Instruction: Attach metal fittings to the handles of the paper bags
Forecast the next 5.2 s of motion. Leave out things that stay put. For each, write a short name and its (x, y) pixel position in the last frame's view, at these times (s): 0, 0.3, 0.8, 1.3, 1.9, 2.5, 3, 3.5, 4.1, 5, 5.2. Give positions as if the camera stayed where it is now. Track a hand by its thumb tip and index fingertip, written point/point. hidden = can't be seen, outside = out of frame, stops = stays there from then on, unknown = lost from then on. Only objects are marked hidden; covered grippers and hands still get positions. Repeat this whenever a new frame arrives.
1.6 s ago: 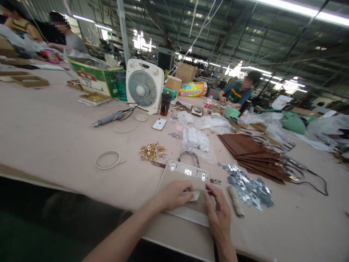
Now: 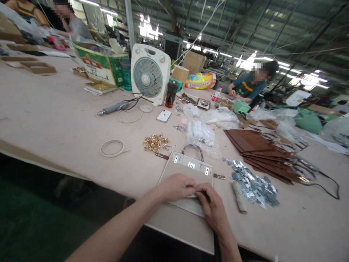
white strip of adhesive tape: (194, 192) (194, 191) (194, 193) (194, 192) (194, 192) (196, 191) (192, 190) (186, 191) (185, 194) stops
left hand: (194, 191)/(192, 196) (193, 188)/(195, 192) (194, 190)/(195, 194) (194, 189)/(195, 193) (195, 189)/(195, 193) (195, 190)/(198, 192) (189, 196)/(198, 168) (187, 199)/(198, 169) (190, 191)/(192, 193) (189, 189)/(190, 192) (190, 193)/(191, 195)
right hand: (199, 193)/(197, 196) (205, 196)/(203, 197) (214, 169)/(211, 171) (210, 167)/(208, 171) (209, 167)/(207, 170) (207, 164)/(207, 163) (205, 184)/(205, 178) (191, 190)/(186, 183) (193, 190)/(190, 191) (210, 190)/(209, 189) (207, 171)/(204, 171)

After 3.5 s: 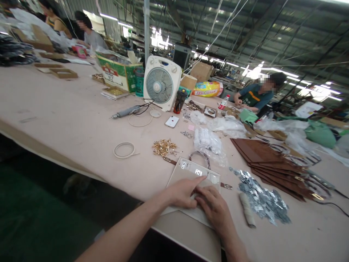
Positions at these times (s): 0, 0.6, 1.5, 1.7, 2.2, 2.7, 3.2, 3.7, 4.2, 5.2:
white strip of adhesive tape: (194, 198) (194, 201) (195, 200) (195, 203) (194, 202) (195, 201) (196, 199) (194, 194) (194, 190) (189, 192)
left hand: (196, 205)/(207, 177) (199, 198)/(201, 200) (198, 196)/(198, 199) (198, 200)/(200, 202) (197, 199)/(198, 201) (197, 199)/(198, 201) (198, 197)/(198, 200) (199, 189)/(203, 190) (198, 189)/(203, 183) (190, 197)/(198, 173)
right hand: (199, 197)/(194, 189) (202, 197)/(199, 198) (219, 199)/(218, 198) (216, 179)/(213, 179) (199, 168)/(198, 171) (198, 168)/(196, 170) (198, 167)/(199, 165) (202, 171)/(200, 166) (202, 175)/(203, 167) (195, 192)/(190, 187)

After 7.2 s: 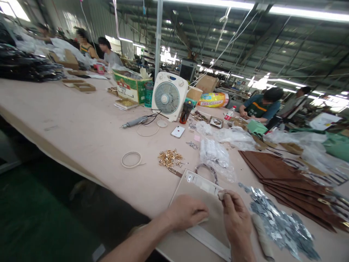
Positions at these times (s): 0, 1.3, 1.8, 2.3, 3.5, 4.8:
white strip of adhesive tape: (204, 219) hidden hidden hidden (171, 221) (173, 215)
left hand: (207, 215)/(208, 218) (205, 225)/(202, 224) (204, 225)/(201, 222) (205, 222)/(205, 222) (189, 179)/(189, 184) (183, 177)/(182, 186)
right hand: (226, 196)/(223, 192) (190, 174)/(189, 176) (188, 175)/(191, 169) (191, 175)/(190, 173) (186, 204)/(188, 192) (186, 202)/(183, 197)

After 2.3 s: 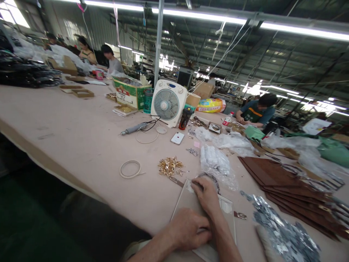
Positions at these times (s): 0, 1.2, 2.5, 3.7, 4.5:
white strip of adhesive tape: hidden (175, 239) (177, 233) (116, 233) (116, 260)
left hand: (210, 238)/(210, 239) (192, 191)/(192, 196) (187, 189)/(186, 199) (97, 195)/(103, 214) (127, 221)/(128, 238)
right hand: (193, 185)/(192, 183) (190, 219)/(192, 205) (191, 217)/(187, 211) (117, 252)/(119, 235) (120, 261)/(122, 251)

